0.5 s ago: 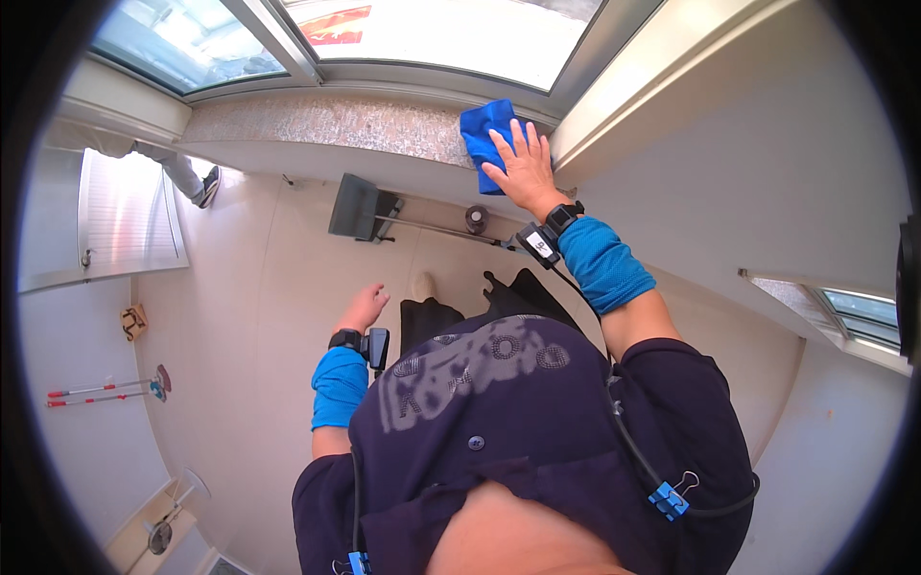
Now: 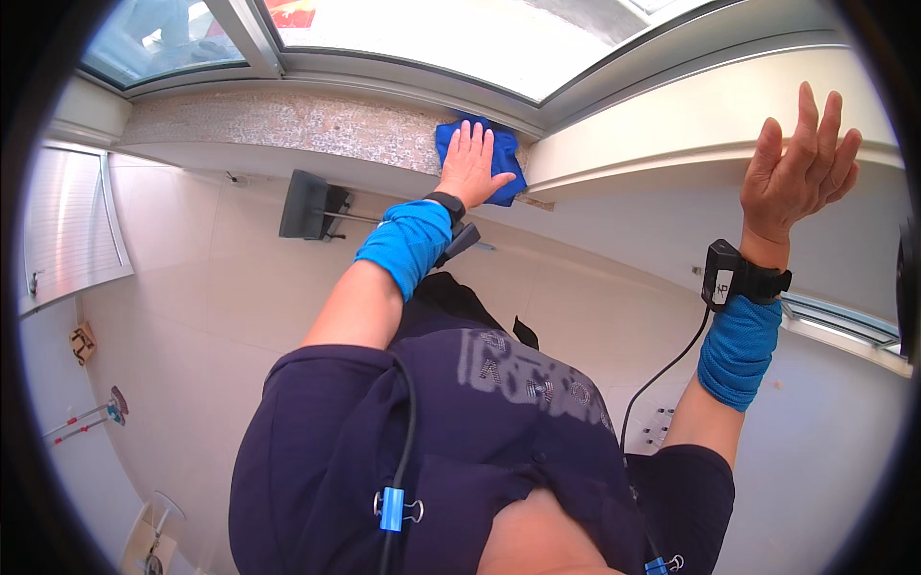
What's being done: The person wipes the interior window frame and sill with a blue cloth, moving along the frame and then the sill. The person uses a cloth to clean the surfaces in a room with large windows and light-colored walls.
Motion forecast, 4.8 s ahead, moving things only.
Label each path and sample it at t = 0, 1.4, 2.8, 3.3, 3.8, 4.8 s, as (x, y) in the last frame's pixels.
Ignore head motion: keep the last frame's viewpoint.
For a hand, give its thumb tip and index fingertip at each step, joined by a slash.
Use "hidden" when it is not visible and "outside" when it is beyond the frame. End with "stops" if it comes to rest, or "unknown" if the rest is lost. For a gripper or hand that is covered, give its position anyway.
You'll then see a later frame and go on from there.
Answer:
blue cleaning cloth: (479, 160) (259, 131) (227, 135) (306, 133) (345, 137) (222, 124)
left hand: (506, 177)/(489, 136) (277, 129)/(261, 109) (245, 133)/(234, 117) (334, 136)/(318, 110) (356, 162)/(367, 130) (243, 123)/(231, 104)
right hand: (745, 114)/(771, 84) (790, 137)/(786, 121) unknown

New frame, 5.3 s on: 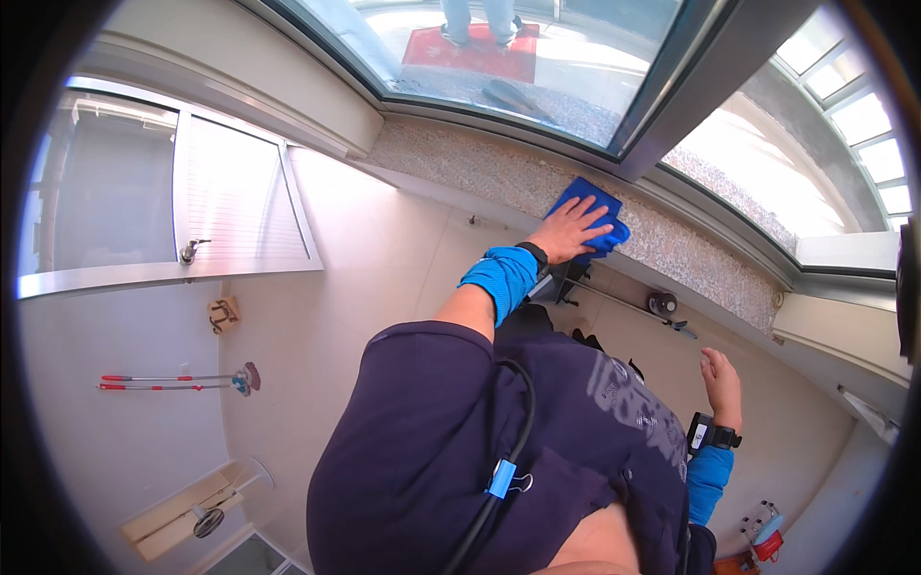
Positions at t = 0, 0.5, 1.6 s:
blue cleaning cloth: (589, 218) (408, 159) hidden
left hand: (591, 250)/(609, 224) (425, 164)/(420, 140) unknown
right hand: (704, 364)/(706, 353) (661, 348)/(665, 334) (673, 327)/(678, 317)

